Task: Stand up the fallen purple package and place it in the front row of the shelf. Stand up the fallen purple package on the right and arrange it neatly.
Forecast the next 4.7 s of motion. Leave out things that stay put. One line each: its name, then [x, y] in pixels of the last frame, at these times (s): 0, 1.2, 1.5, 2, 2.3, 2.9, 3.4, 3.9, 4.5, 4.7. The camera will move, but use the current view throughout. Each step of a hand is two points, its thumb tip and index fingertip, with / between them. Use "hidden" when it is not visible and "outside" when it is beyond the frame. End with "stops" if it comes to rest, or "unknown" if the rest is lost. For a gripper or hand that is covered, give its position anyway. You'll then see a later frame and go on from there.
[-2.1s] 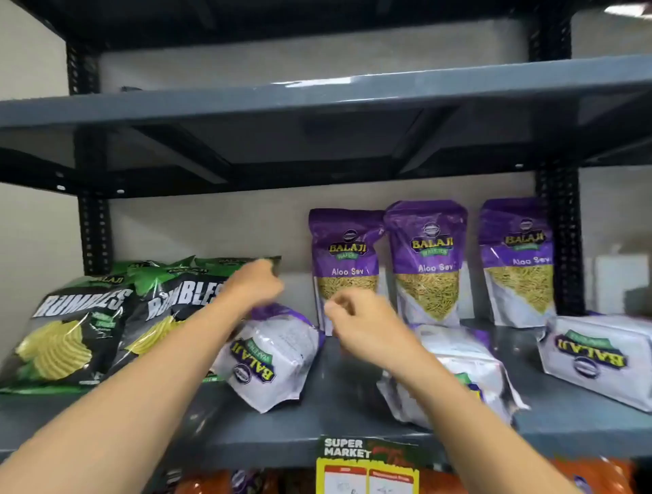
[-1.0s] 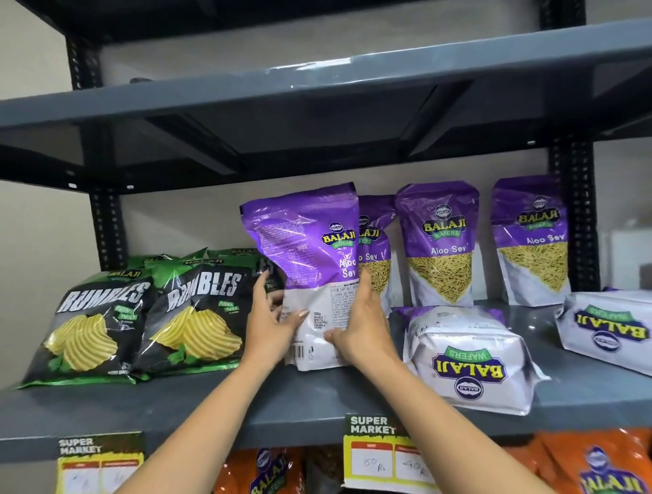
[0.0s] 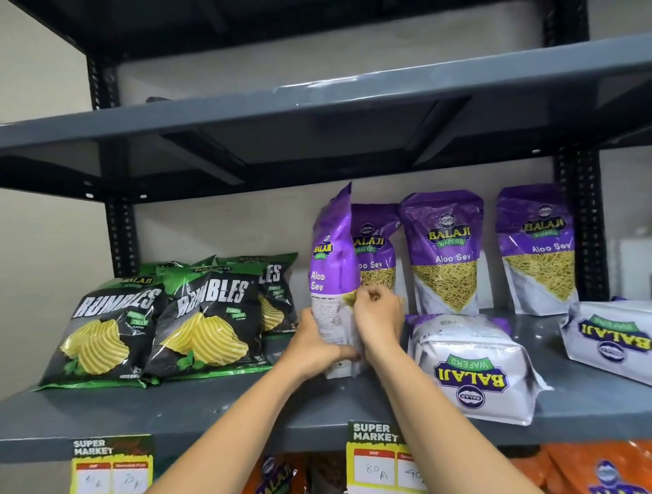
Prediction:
purple Balaji Aloo Sev pouch: [335, 282] [331, 281] [323, 284] [314, 295] stops
purple Balaji Aloo Sev pouch: [472, 367] [472, 367] [472, 367] [472, 367] [472, 367] [472, 367] [472, 367] [467, 365] [464, 292] [450, 267]
left hand: [361, 356]/[328, 317] [342, 352]/[317, 308] [327, 362]/[313, 311] [318, 396]/[301, 320] [320, 395]/[300, 322] [321, 396]/[299, 324] [327, 320]/[255, 268] [460, 300]/[471, 320] [468, 304]/[428, 247] [456, 315]/[432, 238]
right hand: [363, 292]/[353, 294] [347, 284]/[361, 293] [334, 293]/[369, 297] [325, 317]/[363, 316] [383, 279]/[354, 289] [372, 289]/[370, 292] [410, 269]/[411, 252] [492, 308]/[494, 329] [484, 284]/[498, 254] [476, 293]/[495, 249]

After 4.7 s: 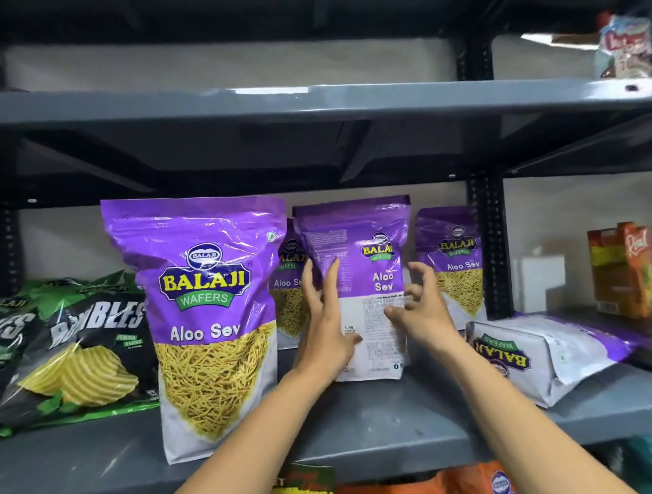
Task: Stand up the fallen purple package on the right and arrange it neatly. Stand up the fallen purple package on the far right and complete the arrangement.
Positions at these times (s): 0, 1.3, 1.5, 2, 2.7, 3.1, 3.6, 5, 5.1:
purple Balaji Aloo Sev pouch: [359, 288] [371, 294] [362, 294] [363, 292] [366, 308] stops
purple Balaji Aloo Sev pouch: [545, 354] [545, 354] [545, 354] [545, 354] [545, 354] [545, 354] [539, 355] [489, 273] [488, 274]
left hand: [364, 337]/[340, 259] [367, 285]/[357, 296] [338, 280]/[339, 299] [373, 301]/[336, 302] [363, 332]/[337, 315] [495, 404]/[470, 339] [507, 320]/[519, 332] [524, 333]/[468, 297] [528, 335]/[474, 304]
right hand: [386, 314]/[404, 269] [375, 308]/[384, 288] [379, 307]/[387, 297] [373, 347]/[372, 309] [377, 380]/[379, 328] [511, 311]/[521, 300] [580, 321]/[613, 328] [551, 287]/[528, 293] [545, 295]/[524, 300]

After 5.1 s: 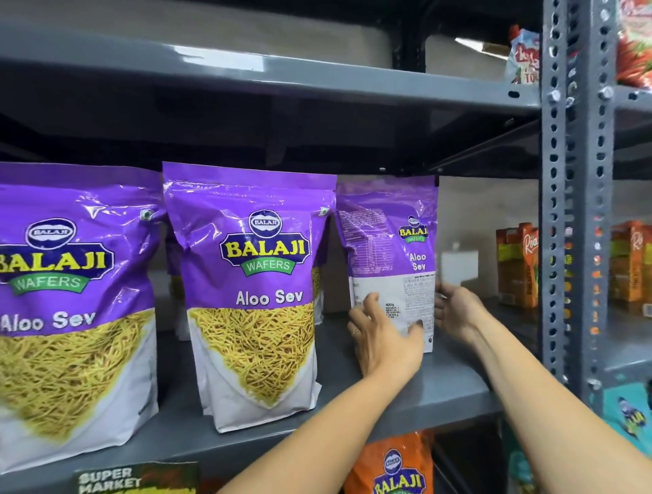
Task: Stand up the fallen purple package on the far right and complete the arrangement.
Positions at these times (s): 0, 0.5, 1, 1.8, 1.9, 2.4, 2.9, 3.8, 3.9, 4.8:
left hand: [420, 323]/[378, 293] [435, 282]/[376, 299] [371, 276]/[347, 294] [392, 279]/[351, 292] [398, 273]/[354, 292] [403, 291]/[357, 304] [288, 370]/[239, 307] [204, 363]/[142, 297] [116, 390]/[46, 332] [36, 341]/outside
right hand: [445, 286]/[426, 290] [408, 304]/[404, 297] [412, 312]/[413, 291] [408, 330]/[406, 296] [409, 333]/[407, 297] [415, 344]/[419, 304] [410, 293]/[410, 286] [299, 328]/[339, 287] [283, 342]/[303, 309] [84, 373]/[116, 303]

